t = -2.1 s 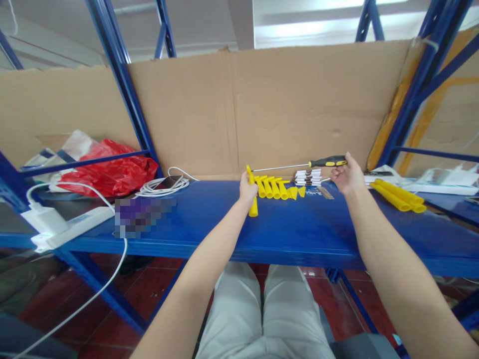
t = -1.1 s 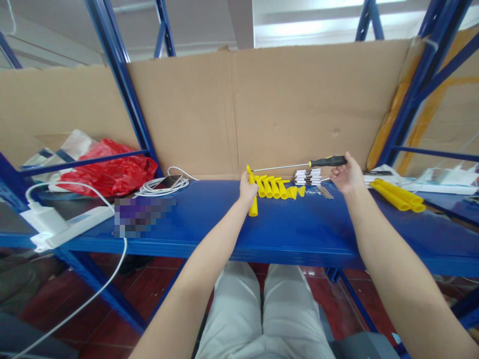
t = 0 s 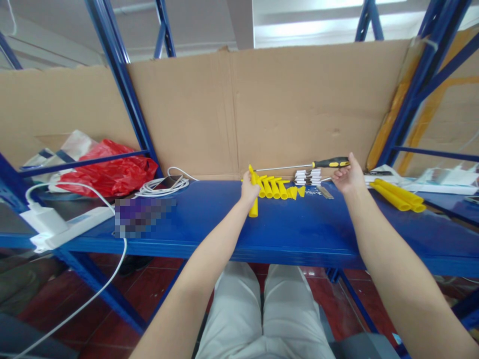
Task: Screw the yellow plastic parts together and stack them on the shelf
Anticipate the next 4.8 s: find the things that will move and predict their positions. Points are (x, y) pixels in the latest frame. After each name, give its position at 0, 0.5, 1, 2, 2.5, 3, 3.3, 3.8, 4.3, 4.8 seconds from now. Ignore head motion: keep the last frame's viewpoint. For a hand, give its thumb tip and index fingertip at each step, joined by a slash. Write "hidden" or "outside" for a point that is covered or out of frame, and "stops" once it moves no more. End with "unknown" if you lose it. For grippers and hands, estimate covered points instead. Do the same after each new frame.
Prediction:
black and yellow screwdriver: (316, 165) (314, 161) (315, 163) (312, 175) (310, 180) (291, 190) (290, 191) (287, 198) (284, 200) (284, 200)
left hand: (261, 187)/(253, 169) (260, 187)/(251, 169) (261, 182)/(253, 168) (255, 185)/(248, 171) (252, 189)/(253, 178) (255, 190)/(258, 181) (257, 191)/(260, 183) (258, 192)/(262, 184) (257, 189)/(261, 182) (262, 184)/(271, 179)

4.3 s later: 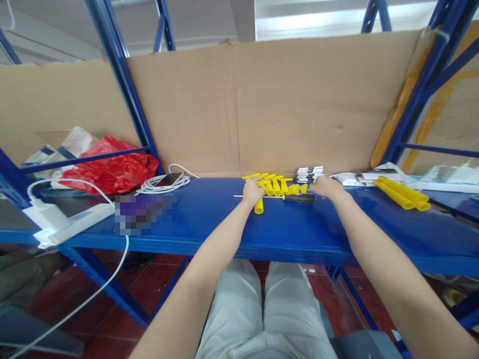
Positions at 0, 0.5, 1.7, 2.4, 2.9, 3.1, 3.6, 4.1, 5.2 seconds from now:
yellow plastic scraper handle: (258, 195) (259, 196) (260, 197) (260, 197) (260, 196) (259, 196) (258, 196) (257, 189) (254, 180)
black and white card sleeve: hidden hidden (315, 177) (317, 177) (319, 176) (318, 164) (307, 162) (300, 158) (273, 175)
left hand: (259, 187)/(263, 179) (264, 182)/(273, 176) (268, 184)/(277, 181) (268, 184)/(277, 181) (268, 184)/(277, 180) (263, 181)/(271, 172) (255, 185)/(255, 176) (260, 182)/(257, 179) (255, 173)/(253, 174)
right hand: (312, 186)/(313, 191) (324, 170)/(325, 166) (308, 173)/(310, 168) (316, 175)/(316, 175) (318, 175)/(318, 174) (321, 169)/(326, 168) (317, 156)/(325, 158) (305, 164)/(310, 162) (278, 175)/(286, 176)

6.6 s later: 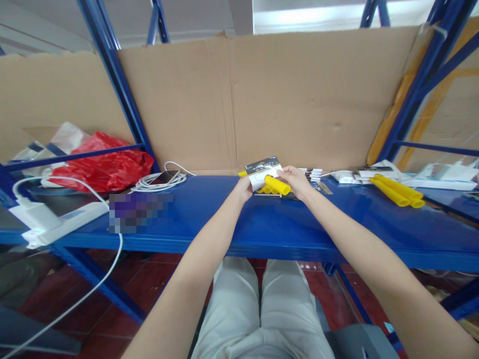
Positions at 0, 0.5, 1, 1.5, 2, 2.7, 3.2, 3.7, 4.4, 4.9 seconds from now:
yellow plastic scraper handle: (273, 183) (278, 191) (283, 192) (283, 184) (278, 187) (276, 191) (269, 193) (263, 193) (277, 192) (286, 193)
black and white card sleeve: (264, 172) (265, 171) (270, 166) (285, 154) (279, 157) (280, 165) (274, 167) (267, 167) (275, 163) (270, 167)
left hand: (263, 170)/(266, 168) (263, 170)/(266, 167) (257, 167)/(265, 168) (276, 172)/(274, 175) (283, 185)/(279, 180) (282, 190)/(278, 182) (279, 191)/(274, 168) (273, 187)/(263, 165) (282, 189)/(274, 163) (271, 184)/(268, 165)
right hand: (271, 170)/(279, 172) (276, 172)/(279, 171) (281, 168)/(283, 168) (294, 163)/(299, 164) (287, 162)/(295, 166) (288, 169)/(298, 168) (282, 173)/(292, 170) (274, 177)/(275, 172) (271, 177)/(277, 171) (276, 180)/(272, 176)

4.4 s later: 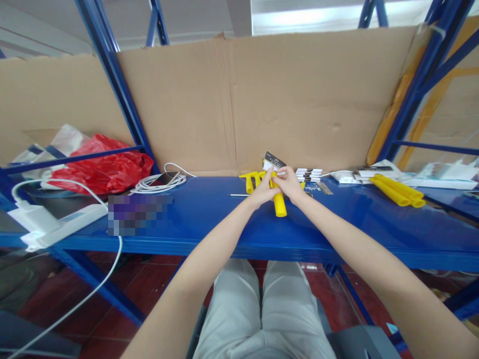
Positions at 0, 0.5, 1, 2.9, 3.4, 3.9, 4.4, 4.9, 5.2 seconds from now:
yellow plastic scraper handle: (277, 192) (286, 194) (288, 192) (382, 185) stops
black and white card sleeve: (275, 164) (270, 168) (274, 163) (375, 169) (374, 170) stops
left hand: (282, 190)/(273, 164) (271, 185)/(268, 165) unknown
right hand: (271, 178)/(277, 172) (276, 181)/(272, 177) (278, 179)/(269, 174) (375, 178)/(371, 175) unknown

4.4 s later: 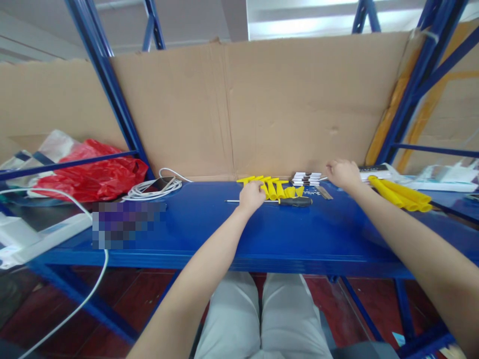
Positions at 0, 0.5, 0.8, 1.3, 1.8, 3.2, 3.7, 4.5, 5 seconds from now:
yellow plastic scraper handle: (245, 184) (245, 184) (246, 186) (249, 180) (262, 185) (251, 198) stops
small yellow plastic clamp plate: (299, 191) (299, 191) (299, 191) (299, 191) (289, 177) (273, 187) stops
left hand: (259, 190)/(264, 185) (253, 197)/(254, 190) (249, 197)/(252, 190) (246, 182)/(250, 174) (271, 182)/(279, 177) (265, 191)/(264, 185) (266, 191)/(265, 186) stops
right hand: (329, 167)/(326, 168) (305, 177)/(300, 179) (309, 183)/(304, 186) (300, 181)/(294, 182) (302, 167)/(302, 163) (279, 189)/(277, 178) (324, 186)/(326, 185) (320, 193)/(327, 193) (319, 187)/(328, 188)

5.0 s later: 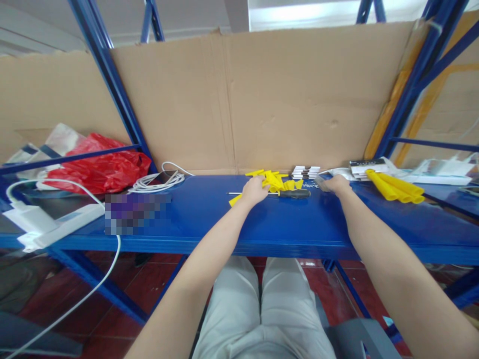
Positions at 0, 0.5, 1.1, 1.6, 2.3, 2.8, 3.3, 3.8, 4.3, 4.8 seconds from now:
small yellow plastic clamp plate: (273, 181) (273, 181) (272, 181) (273, 181) (277, 182) (284, 185) stops
thin metal scraper blade: (322, 183) (279, 173) (275, 176) (277, 177) (280, 179) (290, 184) (284, 181) stops
left hand: (267, 186)/(267, 182) (268, 186)/(267, 182) (267, 185)/(266, 177) (268, 185)/(275, 176) (271, 187)/(279, 179) (278, 190)/(288, 183) (273, 187)/(281, 179) stops
right hand: (317, 180)/(327, 181) (284, 176)/(287, 179) (277, 182)/(281, 185) (279, 183)/(280, 184) (280, 182)/(281, 182) (282, 178)/(289, 180) (305, 180)/(300, 184) (297, 189)/(300, 188) (294, 188)/(301, 191) (303, 187)/(303, 188)

